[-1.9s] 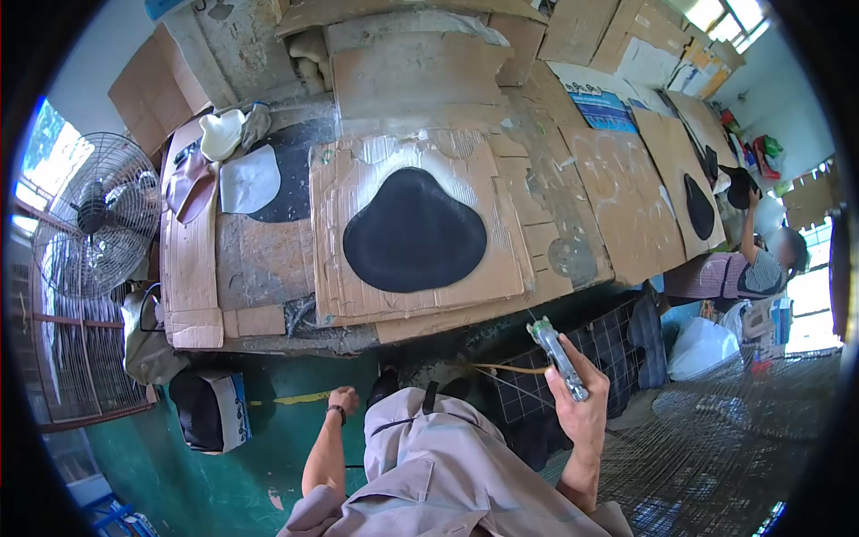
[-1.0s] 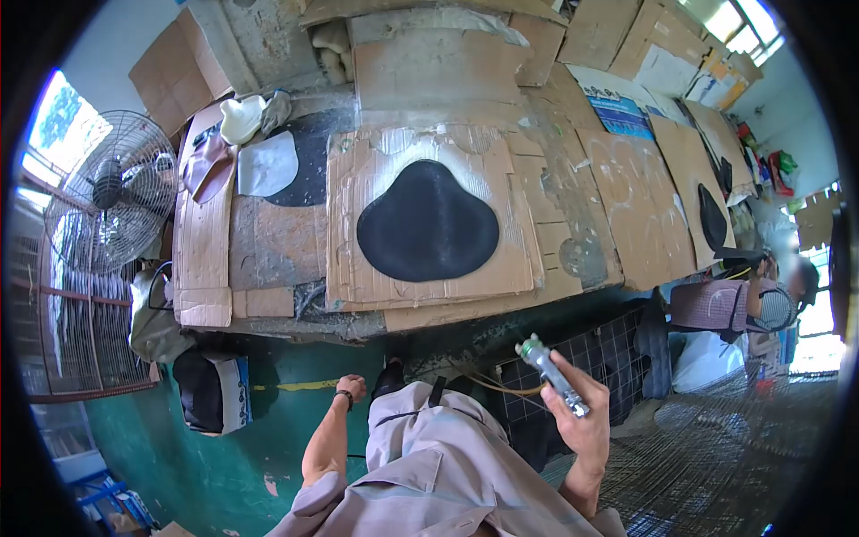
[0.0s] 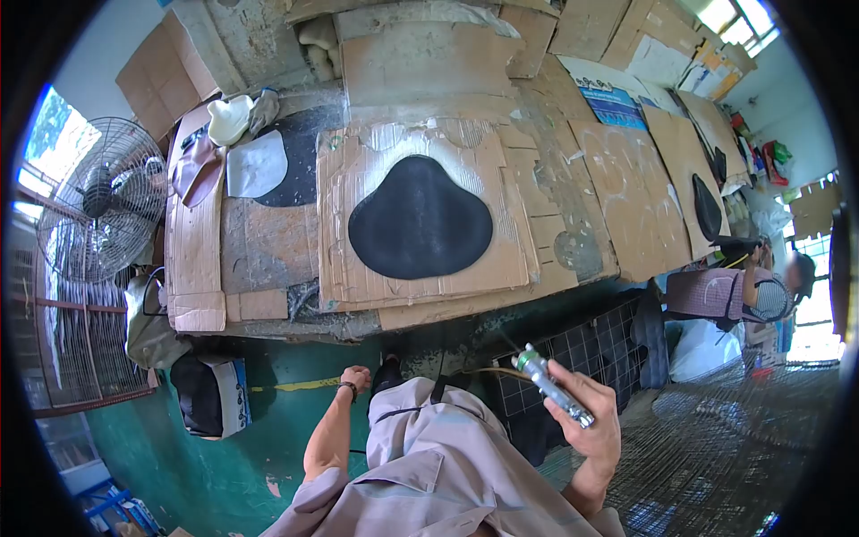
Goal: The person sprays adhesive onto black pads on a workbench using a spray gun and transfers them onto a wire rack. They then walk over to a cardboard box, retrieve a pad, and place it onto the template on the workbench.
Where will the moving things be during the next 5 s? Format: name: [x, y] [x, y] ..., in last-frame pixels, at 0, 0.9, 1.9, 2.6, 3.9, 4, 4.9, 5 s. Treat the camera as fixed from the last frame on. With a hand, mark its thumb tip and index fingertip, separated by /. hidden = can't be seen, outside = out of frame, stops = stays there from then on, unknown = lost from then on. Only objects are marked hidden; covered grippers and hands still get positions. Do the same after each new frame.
metal spray gun: [553, 385] [526, 385] [529, 423] [566, 453] [550, 467] [553, 467] [593, 414] [557, 420]
black saddle-shaped pad: [420, 222] [420, 222] [421, 219] [568, 176] [620, 381] stops
left hand: [367, 369]/[369, 369] [363, 270]/[359, 262] [368, 260]/[364, 253] [552, 153]/[556, 146] [586, 393]/[581, 388] [552, 391]/[547, 386] [408, 361]/[408, 355] [378, 383]/[380, 384]
right hand: [550, 399]/[555, 359] [517, 394]/[534, 360] [520, 435]/[538, 402] [558, 459]/[574, 440] [545, 473]/[556, 465] [548, 473]/[558, 465] [583, 427]/[597, 395] [552, 435]/[561, 398]

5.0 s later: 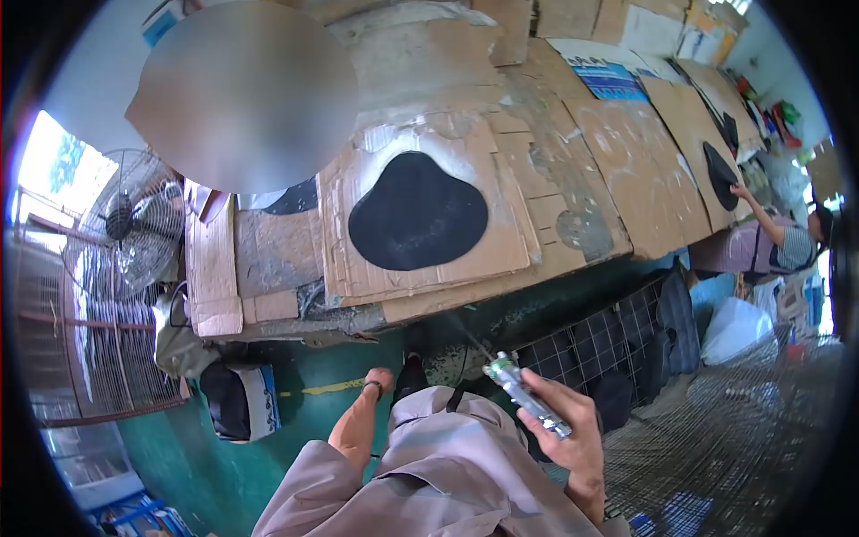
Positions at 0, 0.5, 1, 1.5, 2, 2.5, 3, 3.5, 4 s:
metal spray gun: [526, 396] [466, 306] [514, 366] [463, 327] [503, 353] [499, 336] [511, 348] [495, 349] [520, 353]
left hand: [389, 377]/[392, 378] [364, 368]/[369, 362] [376, 361]/[379, 356] [371, 367]/[375, 365] [375, 370]/[378, 366] [378, 364]/[380, 359] [375, 370]/[379, 365] [378, 361]/[380, 358] [378, 362]/[381, 359]
right hand: [522, 413]/[528, 371] [457, 316]/[469, 277] [506, 379]/[519, 339] [458, 340]/[463, 302] [499, 369]/[503, 327] [494, 352]/[502, 306] [504, 371]/[511, 326] [486, 361]/[501, 323] [508, 362]/[527, 335]

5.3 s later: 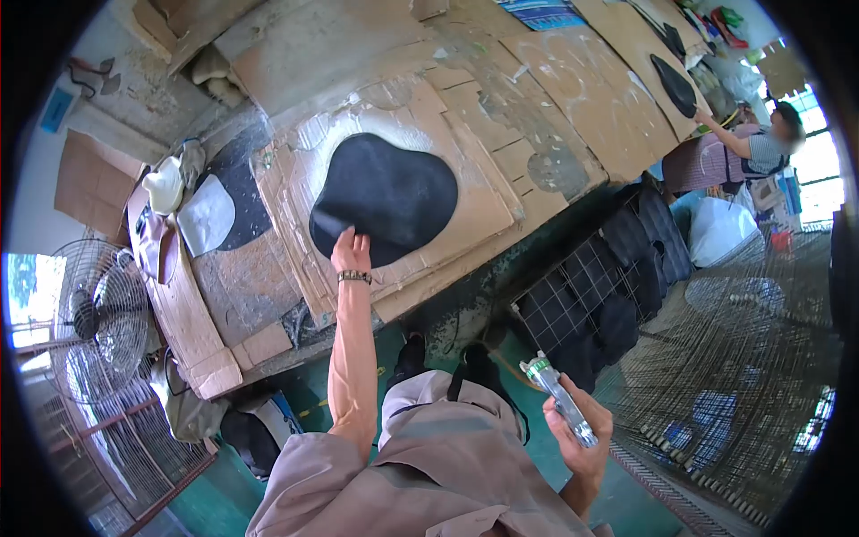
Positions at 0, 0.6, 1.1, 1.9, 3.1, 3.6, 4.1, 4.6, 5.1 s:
metal spray gun: [560, 399] [603, 387] [608, 397] [581, 381] [490, 373] [462, 352] [555, 393] [476, 374] [516, 377]
black saddle-shaped pad: [384, 199] [530, 209] [621, 333] [474, 456] stops
left hand: [352, 226]/[347, 226] [570, 223]/[573, 185] [624, 330]/[627, 318] [538, 310]/[537, 302] [379, 353]/[378, 346] [377, 286]/[374, 277] [379, 292]/[378, 282] [356, 352]/[355, 343] [362, 367]/[364, 359]
right hand: [548, 412]/[563, 377] [596, 404]/[611, 370] [604, 406]/[613, 388] [577, 391]/[586, 373] [487, 386]/[486, 347] [460, 362]/[460, 315] [550, 406]/[555, 366] [477, 385]/[467, 344] [512, 390]/[508, 350]

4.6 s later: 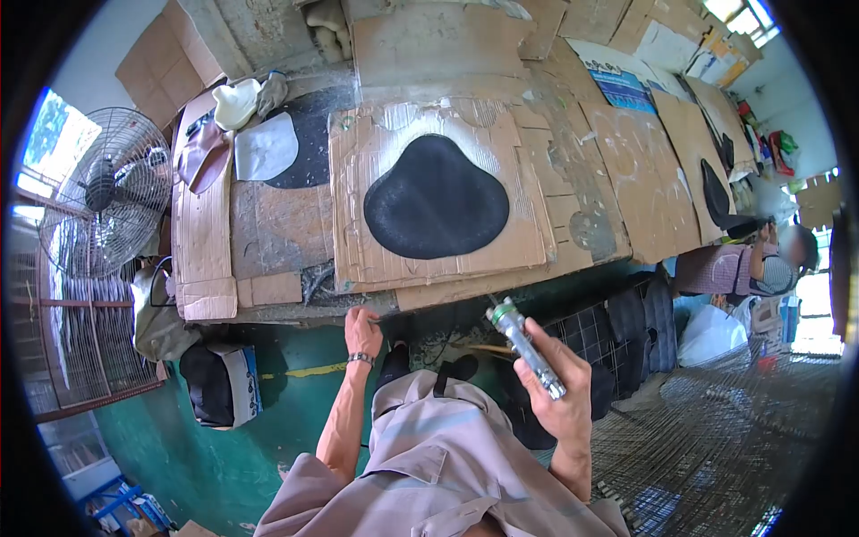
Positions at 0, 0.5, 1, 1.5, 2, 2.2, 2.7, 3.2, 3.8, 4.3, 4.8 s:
metal spray gun: [528, 349] [554, 364] [568, 347] [558, 380] [567, 364] [566, 383] [578, 374] [566, 402] [595, 424] [617, 425] [594, 434]
black saddle-shaped pad: [435, 201] [435, 201] [435, 201] [435, 201] [435, 201] [435, 201] [435, 201] [438, 202] [449, 200] [593, 148] [672, 303]
left hand: [370, 325]/[373, 317] [365, 344]/[370, 337] [370, 350]/[375, 346] [370, 358]/[374, 354] [373, 353]/[378, 350] [376, 348]/[381, 345] [386, 275]/[387, 268] [392, 246]/[383, 239] [411, 211]/[405, 205] [597, 150]/[599, 139] [679, 308]/[685, 301]
right hand: [522, 361]/[532, 320] [546, 375]/[554, 338] [560, 360]/[576, 319] [554, 391]/[560, 353] [557, 372]/[575, 337] [557, 392]/[572, 358] [568, 379]/[585, 354] [558, 414]/[570, 382] [581, 432]/[603, 404] [607, 432]/[624, 412] [586, 444]/[602, 427]

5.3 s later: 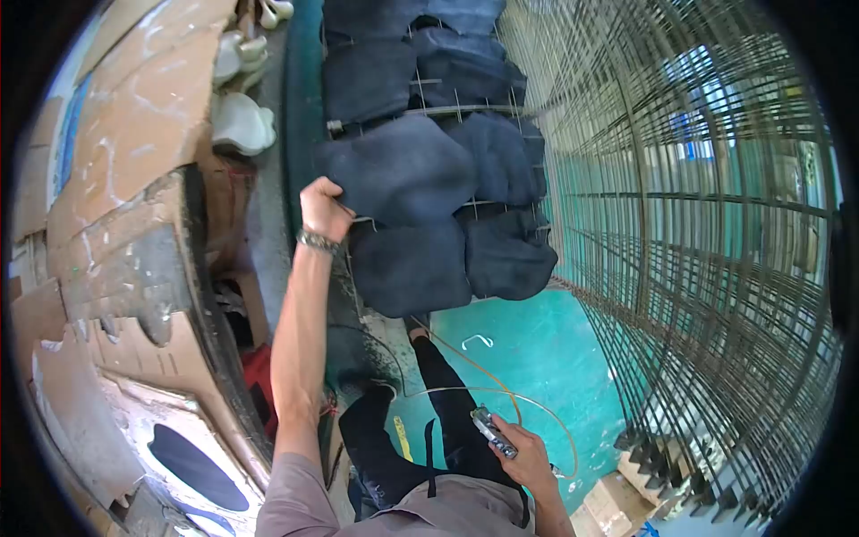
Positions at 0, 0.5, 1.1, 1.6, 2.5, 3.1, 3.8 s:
metal spray gun: [493, 432] [476, 447] [448, 488] outside hidden outside outside
wire grid rack panel: hidden hidden [436, 150] [407, 171] stops
left hand: [335, 184]/[348, 169] [644, 350]/[668, 271] [366, 330]/[335, 301] [337, 465]/[339, 460] [338, 510]/[334, 502] [346, 504]/[344, 497] [288, 529]/[281, 530]
right hand: [496, 449]/[496, 414] [487, 457]/[474, 427] [467, 500]/[449, 473] outside unknown

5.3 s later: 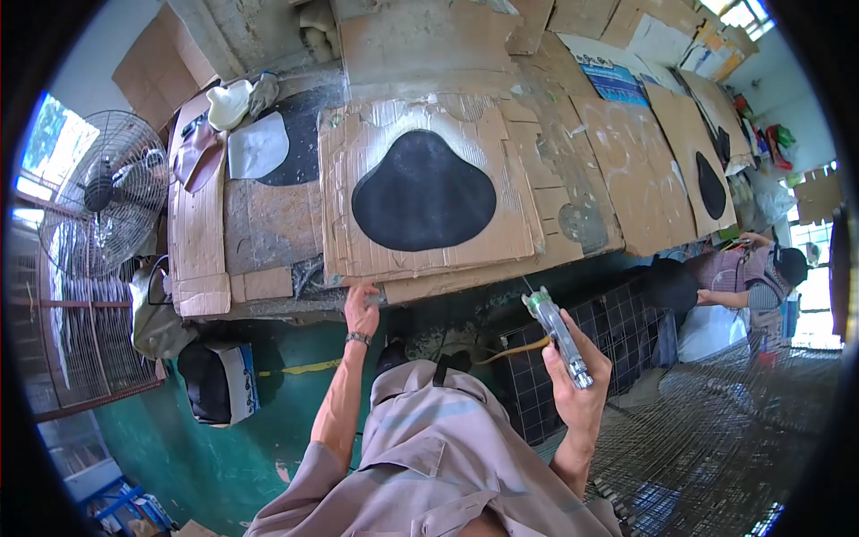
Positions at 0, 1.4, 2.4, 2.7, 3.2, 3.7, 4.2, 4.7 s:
metal spray gun: [558, 337] [571, 401] [513, 433] [508, 451] [508, 459] [597, 433] [566, 400] [534, 303]
black saddle-shaped pad: [423, 196] [425, 195] [587, 301] [586, 391] [557, 416] [557, 416] hidden hidden
left hand: [368, 307]/[375, 293] [381, 230]/[375, 224] [592, 313]/[600, 299] [603, 395]/[607, 390] [569, 400]/[566, 395] [452, 346]/[450, 338] [371, 366]/[374, 361] [396, 279]/[402, 262]
right hand: [548, 349]/[563, 314] [563, 407]/[577, 381] [507, 439]/[515, 432] [503, 453]/[513, 448] [503, 461]/[514, 458] [589, 440]/[608, 421] [558, 417]/[570, 376] [525, 316]/[538, 279]

